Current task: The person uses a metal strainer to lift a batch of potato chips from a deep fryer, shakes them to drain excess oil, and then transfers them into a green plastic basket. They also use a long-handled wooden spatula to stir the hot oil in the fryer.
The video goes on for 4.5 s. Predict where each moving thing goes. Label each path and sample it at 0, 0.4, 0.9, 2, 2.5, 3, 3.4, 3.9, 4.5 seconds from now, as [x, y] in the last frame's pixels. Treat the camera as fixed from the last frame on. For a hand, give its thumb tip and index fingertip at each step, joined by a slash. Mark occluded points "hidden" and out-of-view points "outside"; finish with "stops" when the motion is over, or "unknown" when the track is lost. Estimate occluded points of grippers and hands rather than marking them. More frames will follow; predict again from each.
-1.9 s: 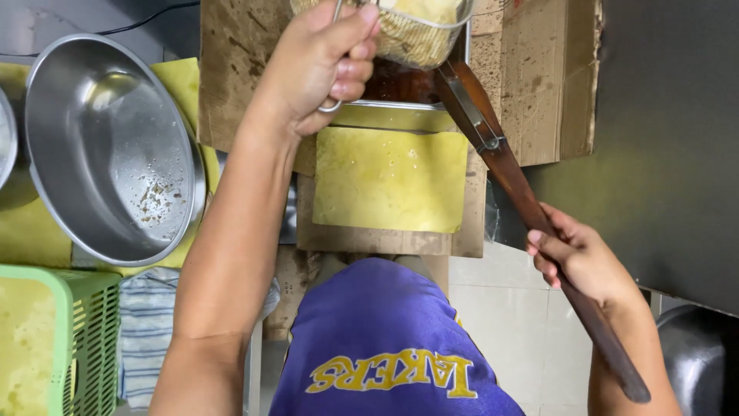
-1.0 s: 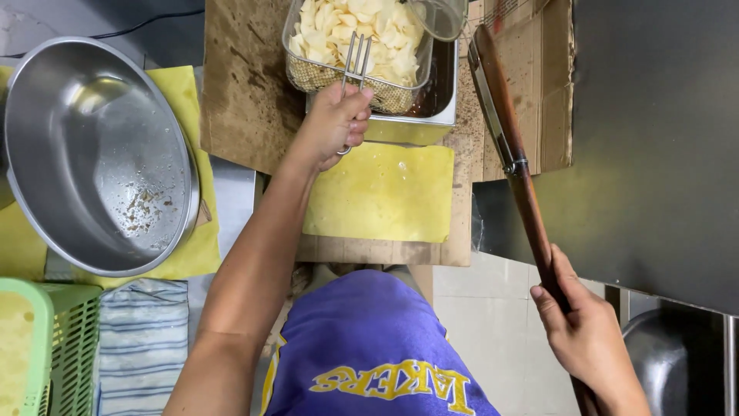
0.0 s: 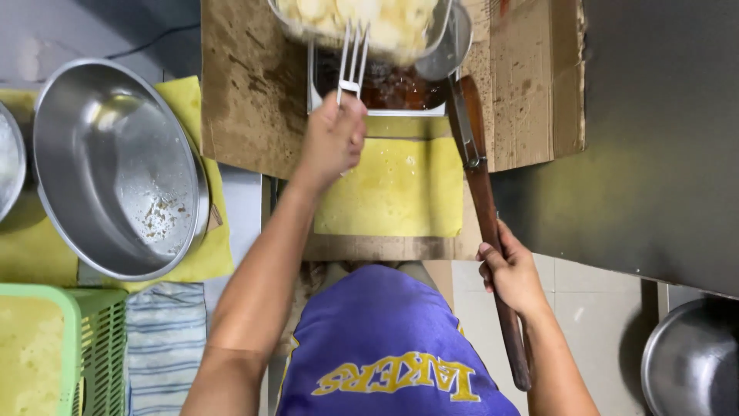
wire fry basket of potato chips: [360, 18] [365, 19] [356, 28] outside outside outside stops
mesh skimmer with long wooden handle: [477, 173] [478, 175] [467, 160] [453, 165] [444, 171] [475, 161] [473, 130] [466, 98] [450, 109]
left hand: [359, 95]/[362, 111] [373, 100]/[380, 110] [372, 102]/[371, 108] outside [14, 190]/[8, 191] [20, 247]/[22, 241] [239, 270]/[234, 260] [213, 310]/[217, 315] [196, 294]/[210, 312]
right hand: [483, 245]/[484, 217] [486, 246]/[489, 220] [484, 239]/[480, 216] [476, 237]/[477, 231] [468, 247]/[468, 233] [491, 248]/[493, 216] [492, 193]/[502, 165] [504, 132]/[520, 127] [477, 139]/[497, 137]

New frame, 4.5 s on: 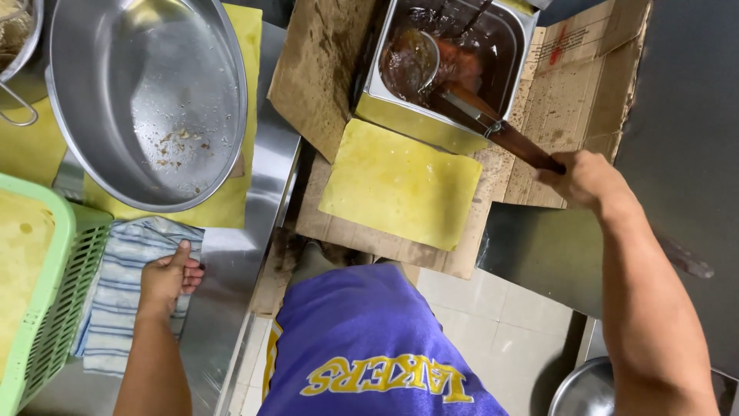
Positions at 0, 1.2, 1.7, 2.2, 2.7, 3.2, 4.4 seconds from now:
mesh skimmer with long wooden handle: [514, 141] [563, 127] [518, 133] [498, 142] [543, 161] [586, 117] [519, 131]
left hand: [189, 242]/[198, 265] [189, 243]/[196, 265] [188, 242]/[195, 264] [188, 242]/[194, 264] [261, 228]/[261, 236] [291, 225]/[270, 204] [294, 220]/[272, 205]
right hand: [533, 177]/[546, 181] [633, 167]/[637, 141] [556, 170]/[556, 162] [500, 161]/[505, 153] [555, 190]/[570, 170] [606, 140]/[606, 113] [536, 155]/[541, 133]

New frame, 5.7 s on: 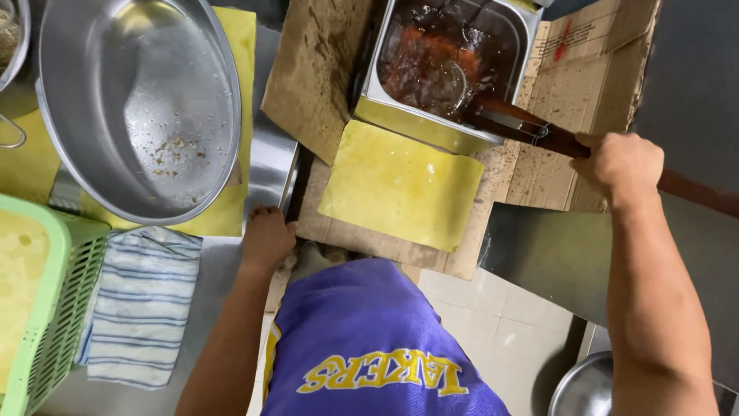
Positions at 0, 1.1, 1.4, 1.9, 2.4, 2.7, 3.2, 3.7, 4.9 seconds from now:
mesh skimmer with long wooden handle: [554, 139] [592, 140] [569, 132] [522, 148] [545, 160] [592, 141] [585, 127] [532, 147] [479, 198]
right hand: [576, 159]/[575, 139] [618, 177]/[621, 152] [595, 158]/[589, 139] [528, 173]/[539, 148] [557, 200]/[576, 179] [614, 170]/[615, 147] [612, 148]/[606, 136] [540, 172]/[546, 149] [472, 232]/[478, 221]

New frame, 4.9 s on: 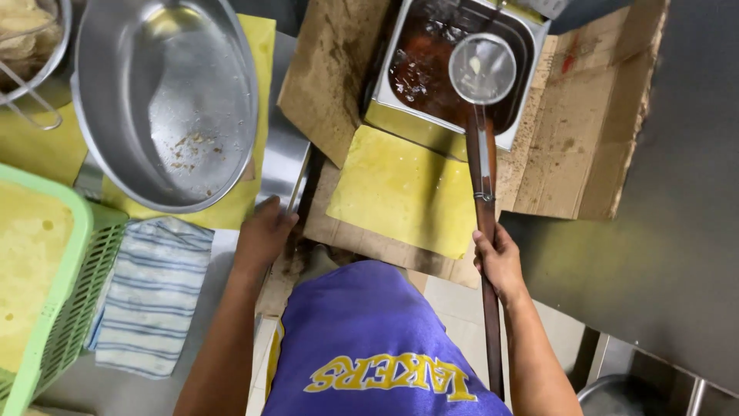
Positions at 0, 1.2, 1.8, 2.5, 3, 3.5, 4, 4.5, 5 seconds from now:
mesh skimmer with long wooden handle: [485, 199] [411, 194] [334, 206] [340, 213] [514, 183] [567, 149] [528, 141] [542, 153] [591, 119]
left hand: [292, 218]/[276, 203] [159, 237]/[176, 249] [183, 260]/[193, 276] [201, 256]/[206, 268] [192, 251]/[198, 270] stops
right hand: [478, 231]/[484, 222] [415, 260]/[435, 213] [373, 257]/[365, 216] [366, 257]/[361, 223] [523, 237]/[520, 228] [578, 170]/[581, 146] [535, 154]/[539, 145] [563, 173]/[559, 163] [610, 132]/[611, 118]

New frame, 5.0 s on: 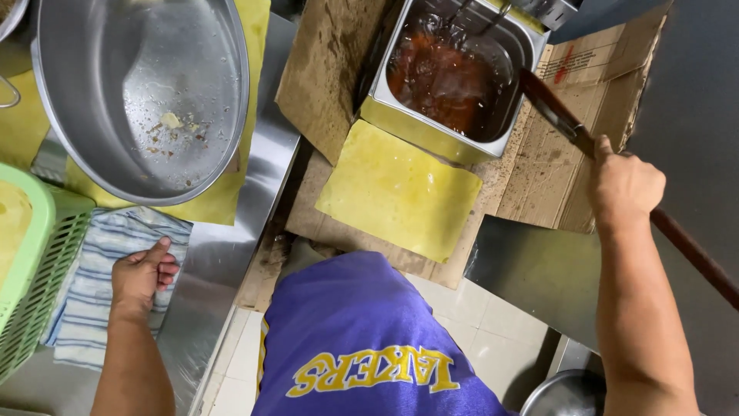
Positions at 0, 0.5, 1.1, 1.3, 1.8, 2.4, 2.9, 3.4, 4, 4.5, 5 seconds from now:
mesh skimmer with long wooden handle: [582, 139] [540, 155] [493, 166] [492, 176] [597, 140] [513, 155] [501, 156] [582, 170] [546, 159] [525, 152] [546, 162]
right hand: [599, 153]/[600, 140] [556, 172]/[559, 163] [500, 201]/[503, 199] [492, 207]/[499, 198] [617, 167]/[621, 139] [513, 175]/[520, 158] [502, 183]/[518, 165] [588, 196]/[598, 178] [560, 181]/[561, 172] [531, 177]/[533, 153] [553, 198]/[565, 175]

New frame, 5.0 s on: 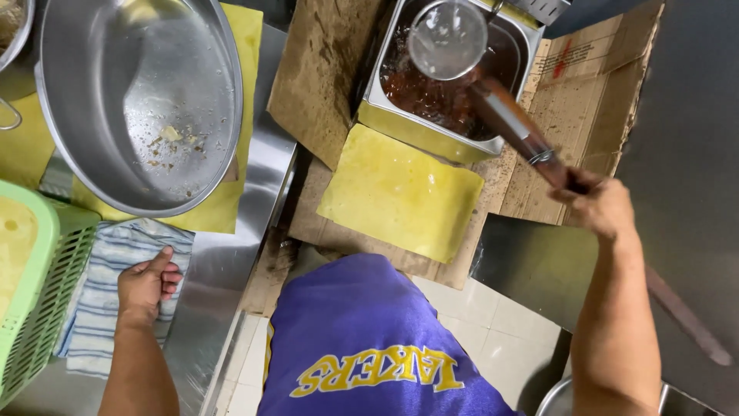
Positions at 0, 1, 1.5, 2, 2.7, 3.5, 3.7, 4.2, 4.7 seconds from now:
mesh skimmer with long wooden handle: [543, 158] [518, 154] [507, 182] [565, 155] [515, 162] [474, 206] [476, 212] [532, 194] [571, 129]
right hand: [552, 194]/[564, 170] [527, 179]/[524, 163] [514, 213]/[523, 193] [579, 177]/[579, 169] [512, 182]/[519, 166] [467, 233]/[482, 234] [463, 239]/[480, 241] [525, 220]/[545, 196] [599, 139]/[588, 130]

